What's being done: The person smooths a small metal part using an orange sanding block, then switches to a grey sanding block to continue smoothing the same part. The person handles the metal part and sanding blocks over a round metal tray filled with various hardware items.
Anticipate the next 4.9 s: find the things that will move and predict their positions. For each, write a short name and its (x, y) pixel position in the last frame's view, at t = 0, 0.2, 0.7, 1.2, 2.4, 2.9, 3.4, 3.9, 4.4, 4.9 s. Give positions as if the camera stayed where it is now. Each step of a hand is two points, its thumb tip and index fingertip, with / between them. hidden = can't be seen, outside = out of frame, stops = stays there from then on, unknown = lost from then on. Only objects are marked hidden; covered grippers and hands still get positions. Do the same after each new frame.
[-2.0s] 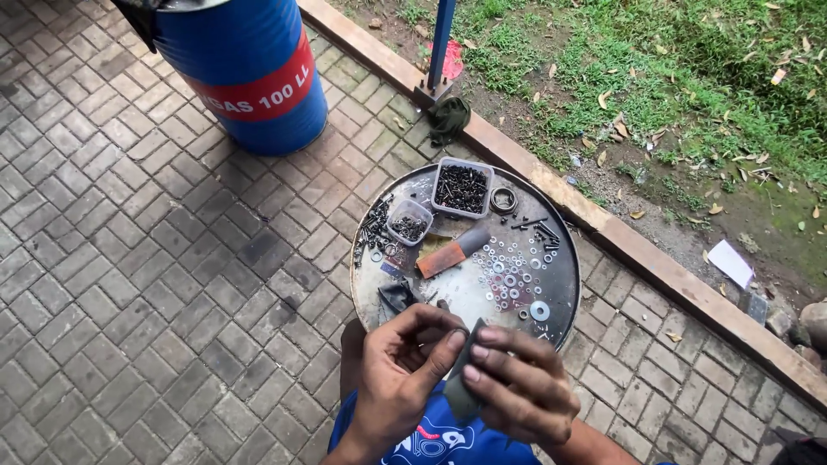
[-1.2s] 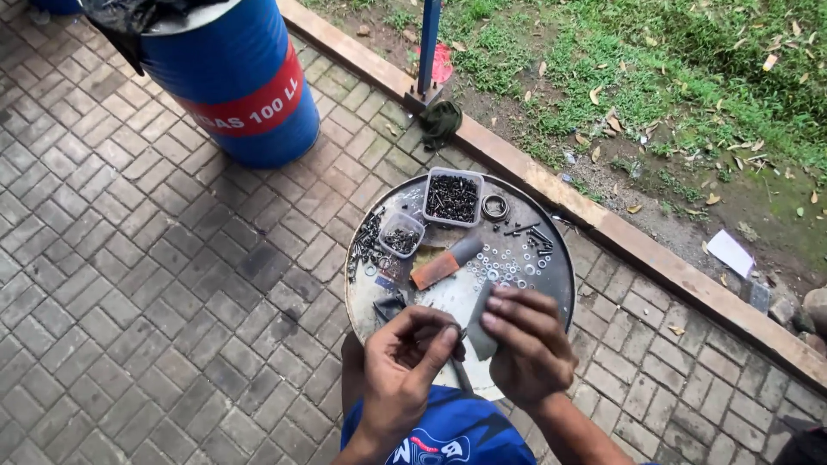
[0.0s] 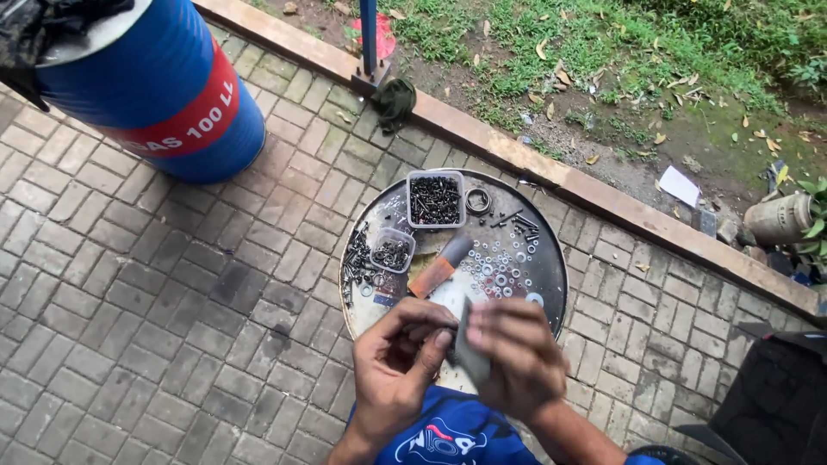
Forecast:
small metal part: (452, 333) (448, 322) (449, 314) (432, 311) (447, 306) (435, 303) hidden hidden hidden (442, 312)
grey sanding block: (469, 346) (462, 342) (469, 327) (481, 283) (479, 288) (449, 304) (433, 314) (437, 316) (440, 328) (442, 330)
left hand: (447, 335)/(449, 327) (439, 324)/(442, 317) (446, 314)/(447, 307) (423, 302)/(425, 296) (448, 310)/(449, 300) (438, 302)/(441, 299) (433, 305)/(439, 302) (438, 306)/(445, 301) (442, 305)/(450, 304) (446, 305)/(448, 302)
right hand: (469, 352)/(472, 337) (467, 354)/(466, 338) (466, 332)/(474, 321) (491, 283)/(520, 252) (483, 297)/(487, 285) (457, 318)/(460, 305) (441, 334)/(438, 315) (450, 334)/(442, 319) (454, 343)/(442, 334) (446, 350)/(445, 336)

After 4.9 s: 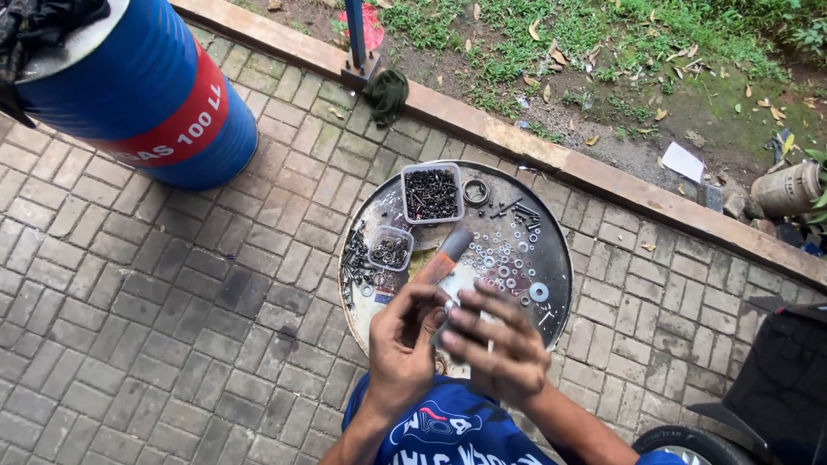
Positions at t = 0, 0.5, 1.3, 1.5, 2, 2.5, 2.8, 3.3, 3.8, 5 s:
small metal part: (442, 316) (386, 286) (418, 295) (451, 290) hidden hidden hidden hidden (467, 328) hidden
grey sanding block: (443, 336) (408, 281) hidden hidden hidden hidden hidden hidden hidden hidden
orange sanding block: (433, 270) (433, 270) (457, 281) (497, 272) (552, 337) (620, 433) (563, 427) (537, 380) hidden hidden
left hand: (445, 310)/(448, 306) (384, 293)/(381, 287) (414, 300)/(414, 295) (452, 293)/(452, 286) (451, 305)/(452, 297) (458, 334)/(465, 318) (466, 351)/(466, 327) (469, 349)/(471, 326) (467, 333)/(469, 331) (422, 338)/(446, 321)
right hand: (449, 356)/(446, 342) (394, 291)/(400, 279) (453, 281)/(468, 279) (471, 282)/(467, 266) (458, 316)/(459, 289) (480, 371)/(451, 344) (477, 394)/(451, 363) (479, 398)/(451, 367) (544, 353)/(505, 305) (491, 367)/(455, 333)

